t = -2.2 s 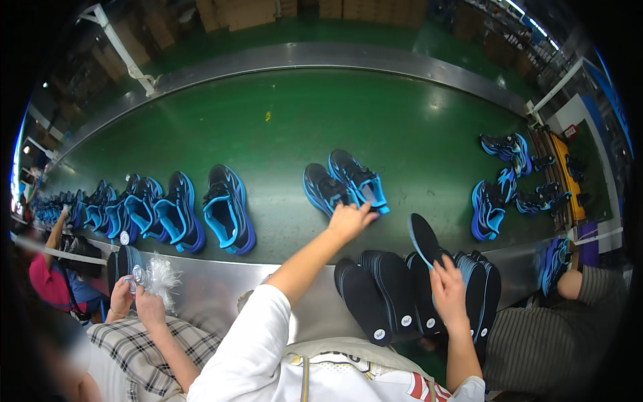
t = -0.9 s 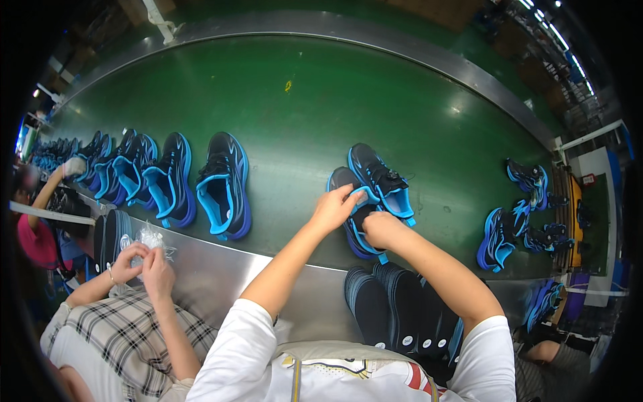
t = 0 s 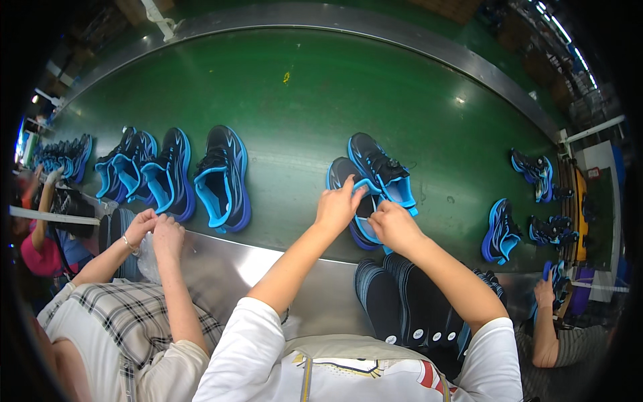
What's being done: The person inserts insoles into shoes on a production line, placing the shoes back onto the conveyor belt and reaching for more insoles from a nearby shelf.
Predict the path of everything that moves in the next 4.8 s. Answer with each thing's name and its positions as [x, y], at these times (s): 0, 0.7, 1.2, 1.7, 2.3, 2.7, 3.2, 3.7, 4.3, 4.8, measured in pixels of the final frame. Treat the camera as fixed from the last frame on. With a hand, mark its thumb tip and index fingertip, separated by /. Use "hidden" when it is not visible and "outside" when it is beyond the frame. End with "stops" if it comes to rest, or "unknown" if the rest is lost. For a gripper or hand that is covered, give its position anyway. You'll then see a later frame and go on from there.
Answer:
black and blue sneaker: [353, 202] [340, 197] [363, 190] [388, 199] [379, 205] [374, 201] [377, 203] [381, 205] [379, 200] [384, 207]
black insole with blue underside: [369, 218] [395, 242] [455, 302] stops
black insole with blue underside: [383, 305] [383, 305] [410, 300] [424, 233] [403, 216] [389, 209] [387, 211] [387, 214] [393, 222] [398, 222]
left hand: [362, 193]/[349, 179] [341, 187]/[330, 169] [369, 174]/[350, 170] [398, 184]/[386, 172] [384, 188]/[374, 180] [381, 187]/[373, 178] [382, 193]/[377, 181] [386, 193]/[382, 180] [391, 205]/[386, 189] [385, 213]/[385, 208]
right hand: [371, 227]/[372, 225] [407, 275]/[411, 248] [416, 325]/[424, 306] [435, 241]/[437, 240] [416, 229]/[414, 226] [383, 217]/[390, 213] [388, 226]/[388, 227] [388, 227]/[388, 223] [383, 246]/[397, 241] [400, 263]/[398, 251]

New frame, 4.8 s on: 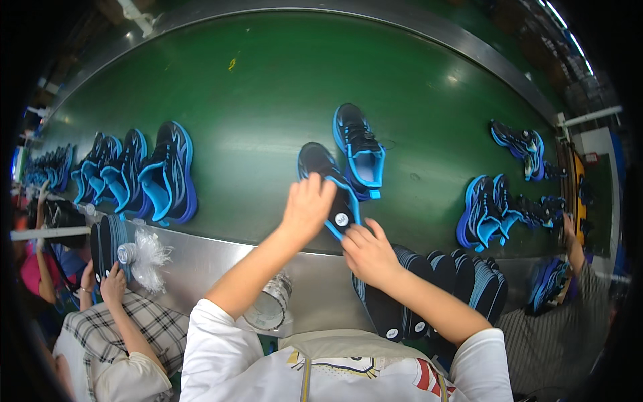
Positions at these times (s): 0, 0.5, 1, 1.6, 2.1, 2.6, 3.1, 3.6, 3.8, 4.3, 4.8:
black and blue sneaker: [359, 151] [359, 151] [359, 151] [388, 184] [390, 196] [395, 198] [394, 198] stops
black insole with blue underside: [414, 305] [414, 305] [436, 295] [474, 268] [435, 235] [417, 216] [408, 214] [405, 213] [407, 210] [420, 222] [420, 222]
left hand: [329, 196]/[327, 191] [321, 179]/[318, 169] [334, 139]/[329, 122] [391, 160]/[378, 160] [398, 173]/[383, 181] [403, 184]/[388, 191] [401, 182]/[387, 192] [397, 183]/[387, 178] [399, 184]/[398, 167] [399, 212]/[399, 200] [388, 193]/[387, 184]
right hand: [349, 251]/[346, 238] [348, 262]/[355, 230] [410, 319]/[426, 308] [457, 254]/[453, 255] [418, 222]/[421, 228] [403, 224]/[412, 217] [400, 215]/[401, 213] [398, 221]/[398, 218] [402, 228]/[404, 226] [421, 253]/[426, 249] [423, 252]/[426, 243]

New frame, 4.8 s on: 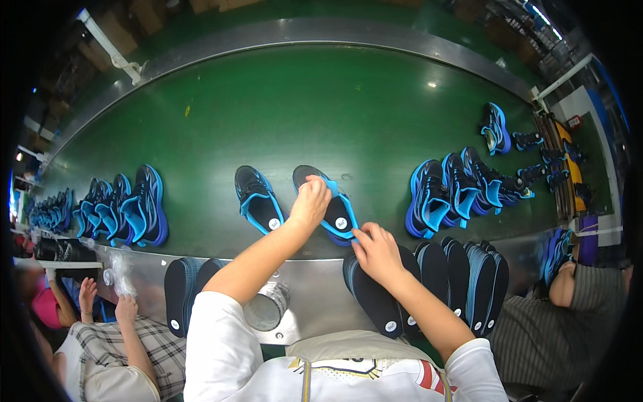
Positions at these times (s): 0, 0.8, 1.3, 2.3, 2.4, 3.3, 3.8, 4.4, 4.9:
black and blue sneaker: [427, 199] [427, 199] [427, 199] [396, 197] [396, 197] [396, 194] [396, 195] [395, 195] [393, 190]
black insole with blue underside: [374, 297] [378, 289] [458, 250] [419, 203] [416, 202] [405, 201] [403, 200] [402, 201] [413, 203]
left hand: [319, 197]/[317, 188] [421, 186]/[416, 163] [422, 186]/[421, 165] [400, 173]/[389, 186] [400, 173]/[389, 184] [404, 175]/[388, 186] [402, 175]/[389, 186] [402, 178]/[388, 184] [397, 188]/[398, 178]
right hand: [356, 246]/[358, 236] [378, 325]/[391, 307] [464, 276]/[453, 277] [433, 211]/[434, 210] [429, 214]/[430, 213] [402, 212]/[402, 212] [397, 207]/[396, 202] [400, 215]/[399, 213] [398, 229]/[408, 229]

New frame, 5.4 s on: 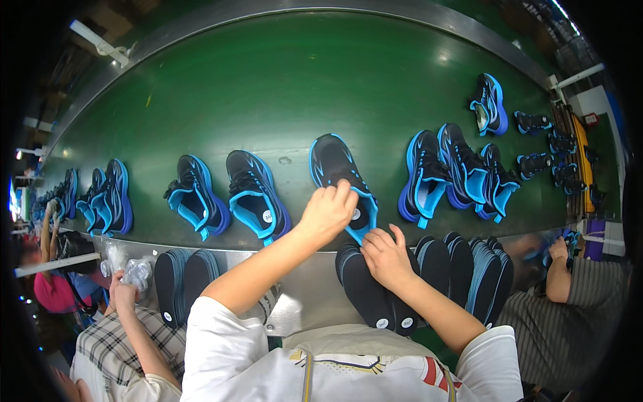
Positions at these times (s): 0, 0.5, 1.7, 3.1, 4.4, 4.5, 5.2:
black and blue sneaker: [424, 178] [424, 178] [404, 181] [400, 180] [400, 175] stops
black insole with blue underside: [402, 301] [402, 301] [471, 230] [404, 190] hidden hidden [415, 191]
left hand: [343, 202]/[345, 195] [331, 172]/[329, 167] [411, 161]/[394, 156] [404, 163]/[387, 171] [419, 184]/[412, 167] [420, 188]/[414, 169] [401, 162]/[389, 159]
right hand: [364, 250]/[364, 239] [353, 231]/[356, 201] [467, 223]/[463, 227] [400, 196]/[401, 192] [380, 194]/[376, 186] [378, 191]/[375, 184] [410, 224]/[422, 217]

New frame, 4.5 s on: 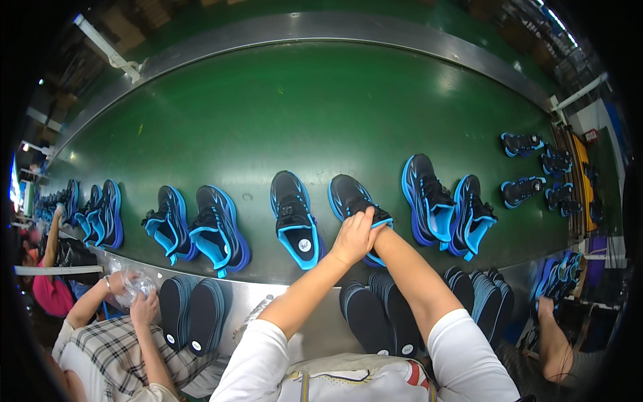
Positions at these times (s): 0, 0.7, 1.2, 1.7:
black and blue sneaker: [359, 213] [360, 212] [361, 213] [361, 228]
black insole with blue underside: hidden [371, 230] [371, 229] [373, 245]
left hand: [379, 226]/[372, 207] [360, 200]/[351, 196] [364, 219]/[359, 200] [358, 240]/[358, 234]
right hand: [346, 227]/[346, 219] [366, 263]/[385, 256] [365, 262]/[380, 251] [384, 288]/[383, 276]

